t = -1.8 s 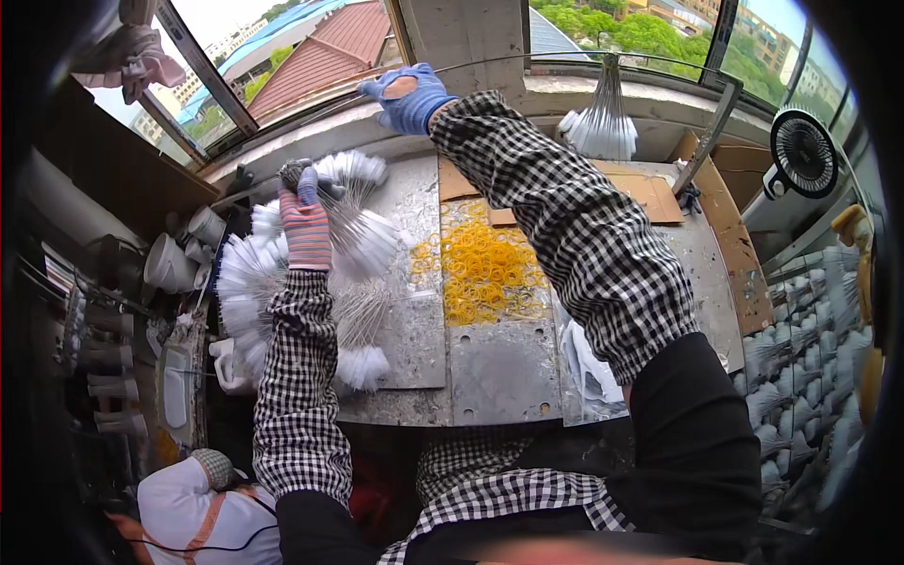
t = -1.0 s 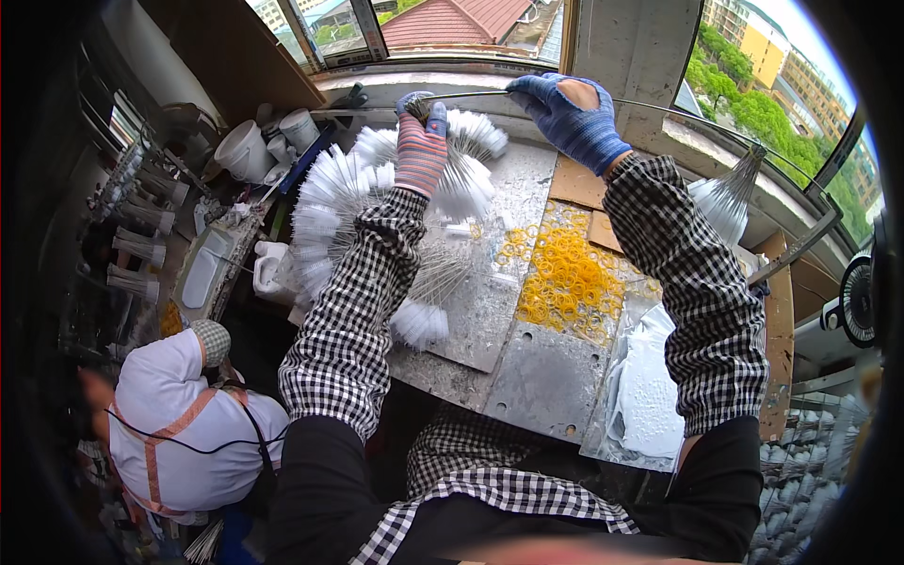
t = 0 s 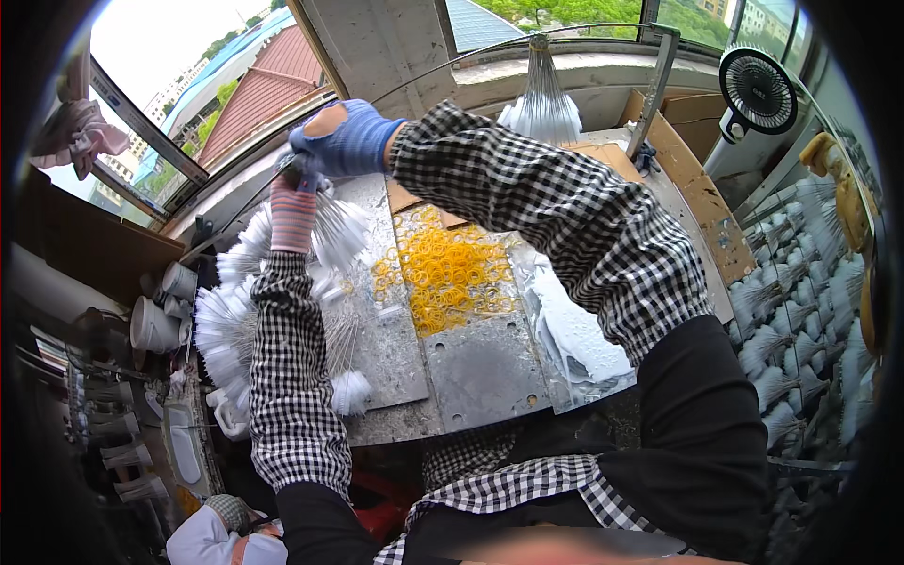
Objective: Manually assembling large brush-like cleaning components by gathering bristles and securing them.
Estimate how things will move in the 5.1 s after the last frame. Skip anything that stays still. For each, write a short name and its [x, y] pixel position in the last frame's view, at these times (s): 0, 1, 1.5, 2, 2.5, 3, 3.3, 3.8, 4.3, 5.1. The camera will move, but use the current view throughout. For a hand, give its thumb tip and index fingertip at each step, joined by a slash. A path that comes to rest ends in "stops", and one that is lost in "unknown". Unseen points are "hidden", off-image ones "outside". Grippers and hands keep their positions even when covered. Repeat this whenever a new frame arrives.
banded bundle of white wire brushes: [332, 220] [412, 169] [412, 169] [412, 169] [412, 169] [412, 169] [412, 169] [412, 169] hidden hidden
bundle of white wire brushes: [347, 370] [303, 375] [314, 406] [317, 427] [323, 432] [314, 434] [297, 424] [257, 456] [329, 434] [445, 385]
left hand: [315, 167]/[312, 158] [349, 362]/[311, 321] [353, 398]/[326, 372] [341, 402]/[331, 396] [353, 405]/[344, 394] [348, 410]/[336, 397] [308, 406]/[290, 390] [252, 426]/[241, 420] [471, 352]/[462, 329] [466, 395]/[449, 364]
right hand: [307, 164]/[315, 152] [375, 318]/[367, 307] [427, 293]/[417, 298] [380, 259]/[370, 262] [365, 309]/[353, 303] [413, 316]/[416, 307] [359, 398]/[364, 400] [339, 413]/[321, 396] [403, 374]/[400, 353] [463, 414]/[456, 366]

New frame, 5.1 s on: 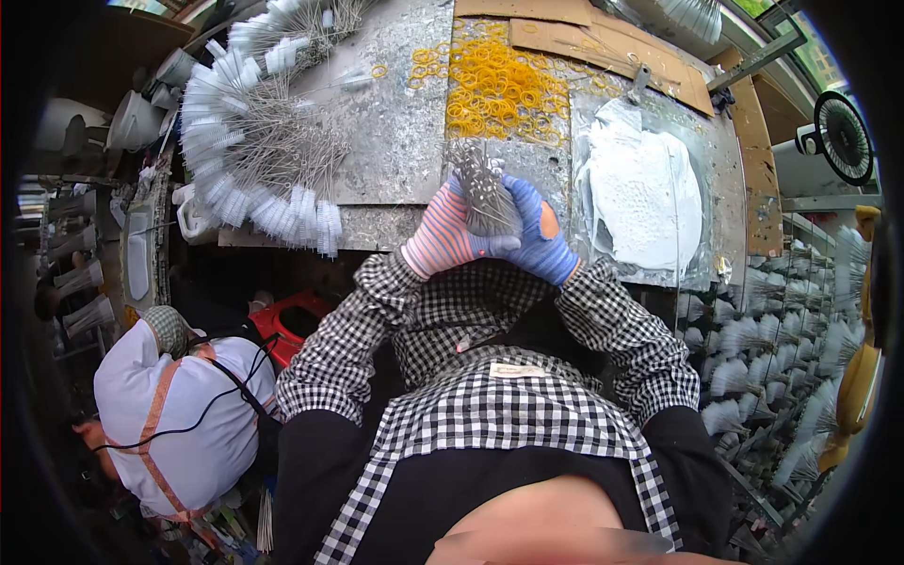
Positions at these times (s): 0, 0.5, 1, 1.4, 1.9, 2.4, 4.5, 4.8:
bundle of white wire brushes: [484, 195] [500, 233] [492, 262] [382, 275] [507, 261] [480, 305] [516, 177] [502, 159]
left hand: [505, 217]/[494, 173] [492, 250]/[495, 196] [490, 302]/[488, 290] [410, 280]/[406, 285] [520, 323]/[523, 293] [499, 345]/[481, 263] [554, 138]/[554, 109] [534, 89]/[515, 31]
right hand: [480, 244]/[495, 182] [495, 247]/[507, 198] [488, 311]/[488, 277] [562, 300]/[559, 277] [488, 323]/[500, 277] [482, 363]/[481, 326] [517, 197]/[500, 42] [472, 209]/[468, 136]

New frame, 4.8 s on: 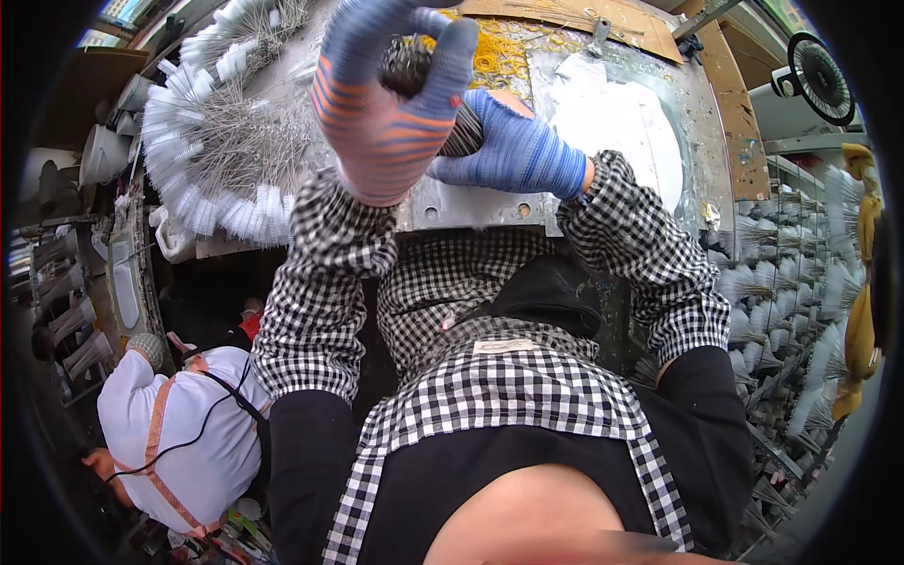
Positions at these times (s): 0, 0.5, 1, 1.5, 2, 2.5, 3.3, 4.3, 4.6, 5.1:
bundle of white wire brushes: [449, 120] [470, 158] [522, 165] [568, 173] [605, 182] [601, 178] [598, 182] [595, 193] [594, 194] [603, 189]
left hand: [465, 40]/outside [502, 68]/[519, 58] [498, 132]/[516, 114] [515, 141]/[535, 129] [674, 140]/[670, 134] [663, 142]/[657, 132] [672, 142]/[676, 135] [672, 151]/[678, 146] stops
right hand: [430, 178]/[419, 106] [446, 140]/[447, 120] [451, 170]/[453, 146] [455, 184]/[462, 169] [591, 152]/[609, 127] [589, 149]/[606, 130] [597, 156]/[611, 130] [591, 167]/[605, 140] [591, 156]/[607, 127] [589, 157]/[610, 129]

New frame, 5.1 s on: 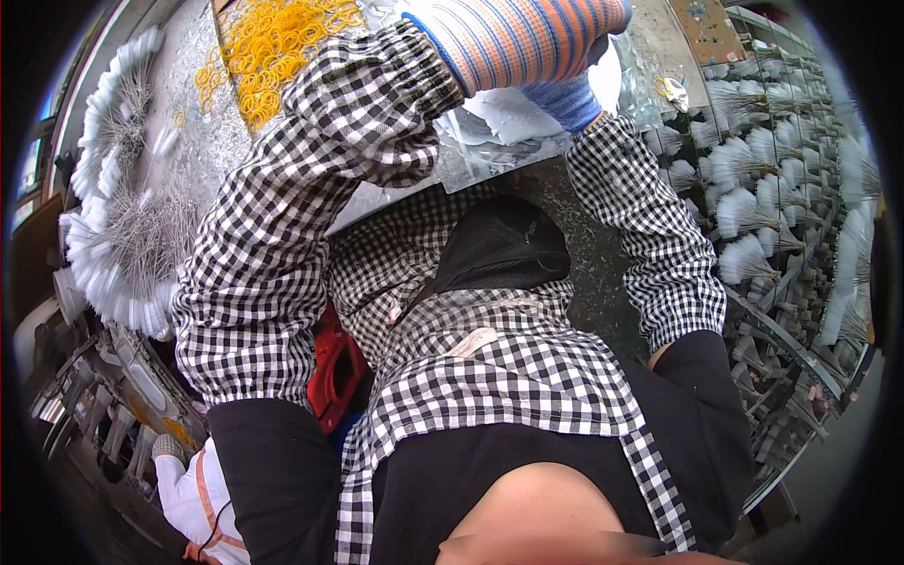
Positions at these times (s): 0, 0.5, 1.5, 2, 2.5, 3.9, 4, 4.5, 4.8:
bundle of white wire brushes: [516, 107] [546, 54] [204, 152] [241, 161] [266, 169] [311, 153] [311, 157] [311, 173] [317, 166]
yellow rubber band: hidden hidden [316, 33] [210, 96] [304, 96] hidden hidden hidden hidden
left hand: [584, 31]/[581, 22] [598, 66]/outside [285, 105]/[282, 72] [251, 71]/[251, 74] [335, 147]/[330, 119] [307, 181]/[320, 144] [311, 182]/[321, 147] [311, 191]/[327, 163] [304, 201]/[311, 166]
right hand: [495, 69]/[511, 26] [449, 79]/[456, 19] [315, 32]/[321, 22] [287, 73]/[235, 92] outside/[298, 15] [463, 65]/[449, 44] [467, 73]/[453, 54] [454, 106]/[446, 99] [456, 104]/[446, 93]

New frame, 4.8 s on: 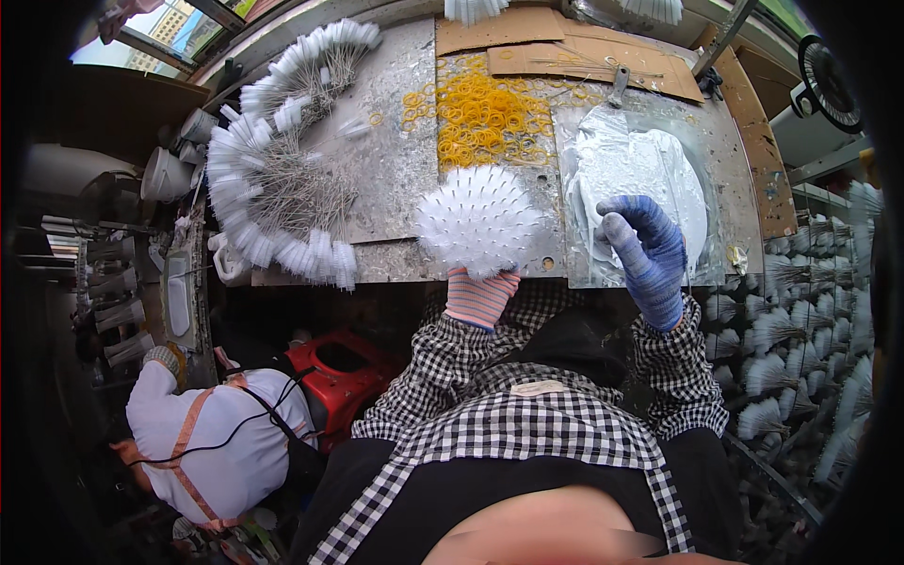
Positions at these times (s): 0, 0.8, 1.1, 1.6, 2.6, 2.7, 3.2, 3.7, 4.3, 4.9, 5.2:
bundle of white wire brushes: [477, 222] [500, 169] [544, 152] [611, 185] [656, 183] [661, 193] [657, 201] [556, 166] [512, 223] [478, 200] [516, 167]
yellow rubber band: hidden [451, 88] hidden hidden [686, 185] [685, 205] [678, 213] [469, 117] [460, 107] [451, 97] [446, 91]
left hand: [452, 241]/[476, 219] [492, 128]/[503, 116] [559, 110]/[560, 94] [668, 162]/[674, 114] [657, 192]/[673, 174] [657, 196]/[673, 181] [654, 194]/[666, 188] [550, 141]/[567, 133] [494, 248]/[510, 226] [416, 209]/[447, 189] [502, 137]/[500, 115]
right hand: [606, 222]/[602, 213] [559, 216]/[562, 203] [567, 210]/[581, 186] [621, 198]/[628, 173] [625, 208]/[626, 188] [630, 212]/[625, 191] [625, 209]/[625, 194] [700, 221]/[709, 201] [635, 257]/[634, 248] [621, 267]/[618, 260] [646, 234]/[660, 196]

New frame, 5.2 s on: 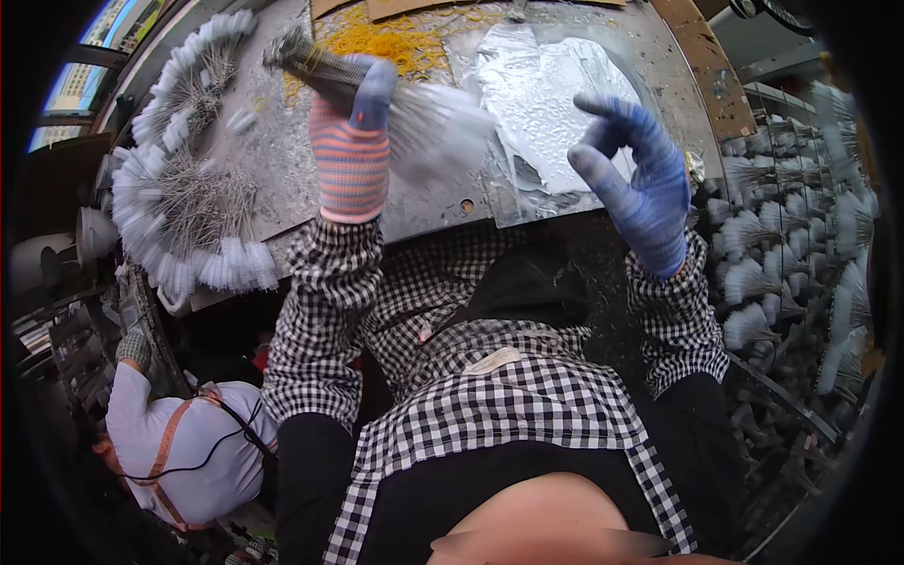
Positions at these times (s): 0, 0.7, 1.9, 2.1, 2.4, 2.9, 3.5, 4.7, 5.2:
bundle of white wire brushes: [398, 110] [551, 68] [554, 80] [555, 78] [502, 85] [417, 106] [417, 155] [382, 176] [378, 165]
yellow rubber band: [295, 52] hidden hidden hidden hidden hidden hidden [337, 86] [332, 78]
left hand: [370, 81]/[369, 57] [644, 30]/outside [627, 50]/[611, 37] [634, 50]/[619, 37] [607, 47]/[606, 24] [442, 172]/[445, 154] [442, 199]/[453, 173] [399, 148]/[398, 114] [382, 156]/[394, 94]
right hand: [575, 154]/[584, 105] [526, 75]/[532, 32] [525, 88]/[515, 73] [524, 80]/[517, 57] [531, 94]/[533, 62] [464, 237]/[405, 233] [465, 213]/[470, 178] [438, 195]/[431, 158] [445, 183]/[433, 171]

